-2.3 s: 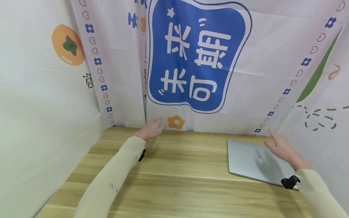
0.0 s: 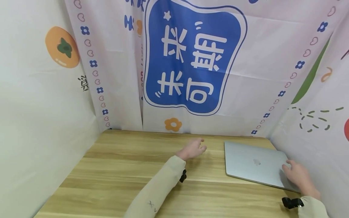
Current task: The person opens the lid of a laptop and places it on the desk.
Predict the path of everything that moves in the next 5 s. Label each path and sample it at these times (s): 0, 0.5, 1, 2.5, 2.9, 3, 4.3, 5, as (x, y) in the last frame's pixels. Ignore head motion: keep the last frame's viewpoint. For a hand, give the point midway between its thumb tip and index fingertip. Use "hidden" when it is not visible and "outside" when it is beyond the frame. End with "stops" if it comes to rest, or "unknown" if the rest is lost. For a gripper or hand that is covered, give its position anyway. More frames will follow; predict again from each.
silver laptop: (257, 163) (257, 163) (257, 163) (256, 163) (256, 163) (256, 163) (253, 163) (250, 162)
left hand: (201, 143) (208, 147) (215, 152) (221, 162) (220, 162) (220, 162) (218, 161) (215, 161)
right hand: (281, 162) (280, 164) (284, 166) (285, 170) (285, 173) (285, 173) (281, 172) (278, 171)

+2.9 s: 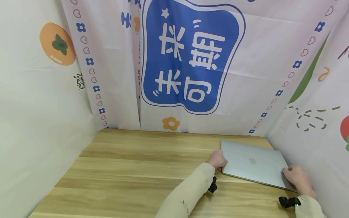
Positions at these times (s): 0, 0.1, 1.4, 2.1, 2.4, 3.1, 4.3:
silver laptop: (253, 162) (253, 162) (251, 162) (248, 161) (246, 161) (243, 161) (237, 160)
left hand: (218, 161) (218, 161) (215, 160) (213, 160) (212, 160) (209, 161) (203, 160)
right hand: (282, 172) (282, 172) (278, 171) (275, 171) (274, 170) (270, 169) (263, 168)

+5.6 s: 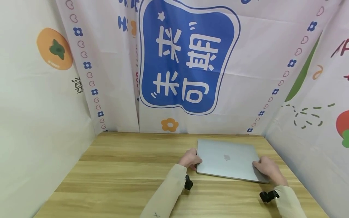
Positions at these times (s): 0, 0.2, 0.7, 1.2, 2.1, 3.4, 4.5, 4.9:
silver laptop: (228, 159) (226, 159) (222, 159) (219, 159) (215, 158) (210, 159) (207, 160) (205, 160)
left hand: (194, 160) (193, 160) (189, 161) (186, 161) (183, 161) (177, 162) (174, 163) (173, 163)
right hand: (252, 165) (251, 166) (246, 165) (243, 165) (239, 165) (234, 163) (231, 162) (228, 165)

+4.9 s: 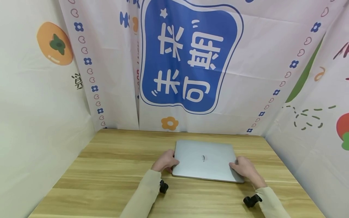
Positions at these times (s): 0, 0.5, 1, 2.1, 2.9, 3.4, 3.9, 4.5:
silver laptop: (204, 159) (203, 160) (202, 159) (196, 160) (193, 161) (191, 161) (188, 162) (186, 162)
left hand: (172, 162) (171, 161) (169, 162) (164, 163) (160, 164) (158, 164) (155, 163) (153, 164)
right hand: (228, 165) (227, 163) (225, 163) (219, 164) (215, 164) (214, 164) (211, 164) (209, 164)

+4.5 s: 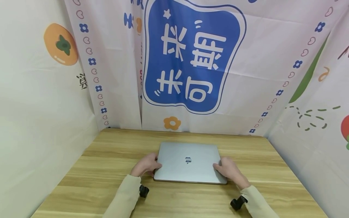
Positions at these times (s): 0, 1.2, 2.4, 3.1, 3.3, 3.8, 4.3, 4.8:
left hand: (156, 163) (153, 163) (154, 164) (154, 169) stops
right hand: (212, 164) (210, 163) (209, 164) (207, 169) (205, 173) (192, 178) (183, 178) (181, 176)

